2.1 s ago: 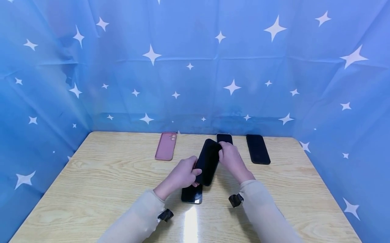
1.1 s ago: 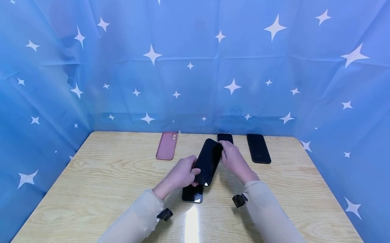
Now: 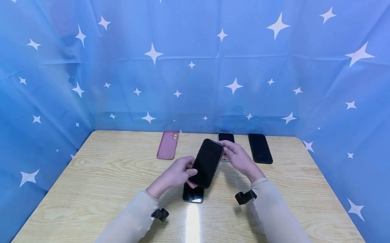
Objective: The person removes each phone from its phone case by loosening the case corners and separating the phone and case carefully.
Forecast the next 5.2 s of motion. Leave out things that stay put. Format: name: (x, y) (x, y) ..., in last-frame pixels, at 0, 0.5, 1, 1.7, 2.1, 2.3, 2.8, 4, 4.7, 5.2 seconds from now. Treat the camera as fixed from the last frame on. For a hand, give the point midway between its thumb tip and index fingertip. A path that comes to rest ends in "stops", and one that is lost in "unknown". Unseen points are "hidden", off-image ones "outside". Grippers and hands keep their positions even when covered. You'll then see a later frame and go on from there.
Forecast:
black-screen smartphone: (207, 163) (204, 154) (203, 150) (199, 143) (199, 143) (199, 143) (202, 144) (201, 145) (198, 145) (198, 146)
black phone case: (207, 163) (204, 154) (203, 150) (199, 143) (199, 143) (199, 144) (202, 145) (201, 146) (198, 145) (198, 146)
left hand: (199, 171) (198, 164) (201, 159) (197, 154) (199, 153) (200, 154) (201, 154) (200, 155) stops
right hand: (224, 145) (223, 147) (218, 149) (213, 157) (212, 157) (213, 161) (215, 165) (214, 165) stops

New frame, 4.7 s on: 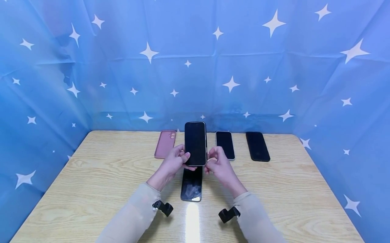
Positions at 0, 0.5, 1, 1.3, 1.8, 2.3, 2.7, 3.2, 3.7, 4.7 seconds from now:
black-screen smartphone: (196, 144) (195, 145) (197, 145) (199, 146) (200, 147) (201, 146) (205, 145) (208, 144) (212, 146) (218, 155)
black phone case: (196, 144) (195, 145) (197, 145) (198, 146) (195, 147) (194, 145) (196, 145) (196, 144) (195, 142) (191, 138)
left hand: (196, 153) (195, 155) (196, 156) (197, 157) (197, 158) (198, 155) (198, 154) (196, 153) (194, 151) (188, 147)
right hand: (213, 160) (210, 161) (210, 162) (211, 164) (212, 165) (213, 166) (217, 164) (219, 162) (223, 162) (230, 171)

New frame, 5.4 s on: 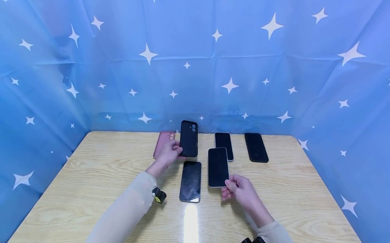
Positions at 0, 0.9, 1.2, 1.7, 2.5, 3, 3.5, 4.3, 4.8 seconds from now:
black-screen smartphone: (218, 167) (218, 179) (218, 182) stops
right hand: (229, 184) (230, 197) (229, 199) (230, 202) (235, 202) (233, 184) (232, 167) (232, 164) (233, 164)

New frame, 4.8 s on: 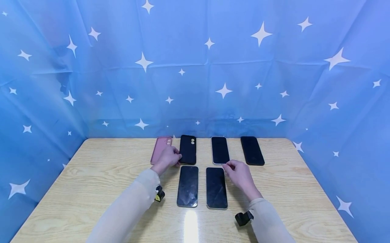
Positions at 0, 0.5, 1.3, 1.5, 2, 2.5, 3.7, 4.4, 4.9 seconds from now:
black-screen smartphone: (220, 151) (220, 151) (220, 151) (220, 151) (220, 151) (220, 150) (216, 148) (212, 147) (206, 147)
pale blue phone case: (220, 151) (220, 151) (220, 151) (220, 151) (220, 151) (220, 150) (216, 149) (212, 147) (206, 147)
left hand: (185, 156) (184, 156) (194, 150) (197, 151) (199, 151) (196, 152) (195, 151) (200, 153) (204, 155)
right hand: (229, 167) (231, 166) (234, 163) (232, 163) (227, 164) (227, 164) (227, 157) (224, 159) (219, 161)

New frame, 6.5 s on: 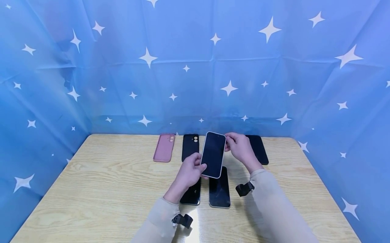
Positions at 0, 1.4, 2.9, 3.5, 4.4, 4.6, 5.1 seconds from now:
black-screen smartphone: (213, 155) (213, 159) (212, 158) (209, 152) (205, 146) (206, 145) (210, 146)
pale blue phone case: (213, 155) (213, 159) (212, 158) (209, 153) (205, 146) (206, 145) (210, 146)
left hand: (211, 164) (209, 166) (208, 166) (207, 160) (204, 154) (205, 153) (209, 154)
right hand: (230, 137) (229, 142) (230, 141) (225, 143) (217, 163) (217, 163) (222, 166)

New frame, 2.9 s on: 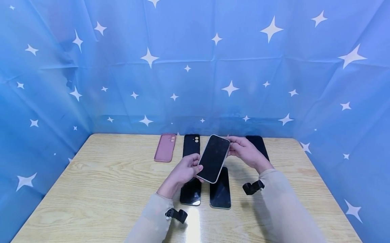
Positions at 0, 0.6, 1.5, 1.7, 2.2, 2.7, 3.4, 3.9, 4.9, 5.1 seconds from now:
black-screen smartphone: (213, 159) (210, 152) (206, 146) (207, 145) (211, 146) (211, 146) (208, 148) stops
pale blue phone case: (213, 159) (210, 153) (206, 146) (207, 146) (211, 146) (211, 146) (208, 148) (207, 149) stops
left hand: (209, 166) (207, 161) (205, 154) (206, 154) (210, 155) (209, 155) (207, 156) (207, 157) (207, 158) (207, 160)
right hand: (231, 141) (226, 144) (218, 163) (218, 163) (223, 167) stops

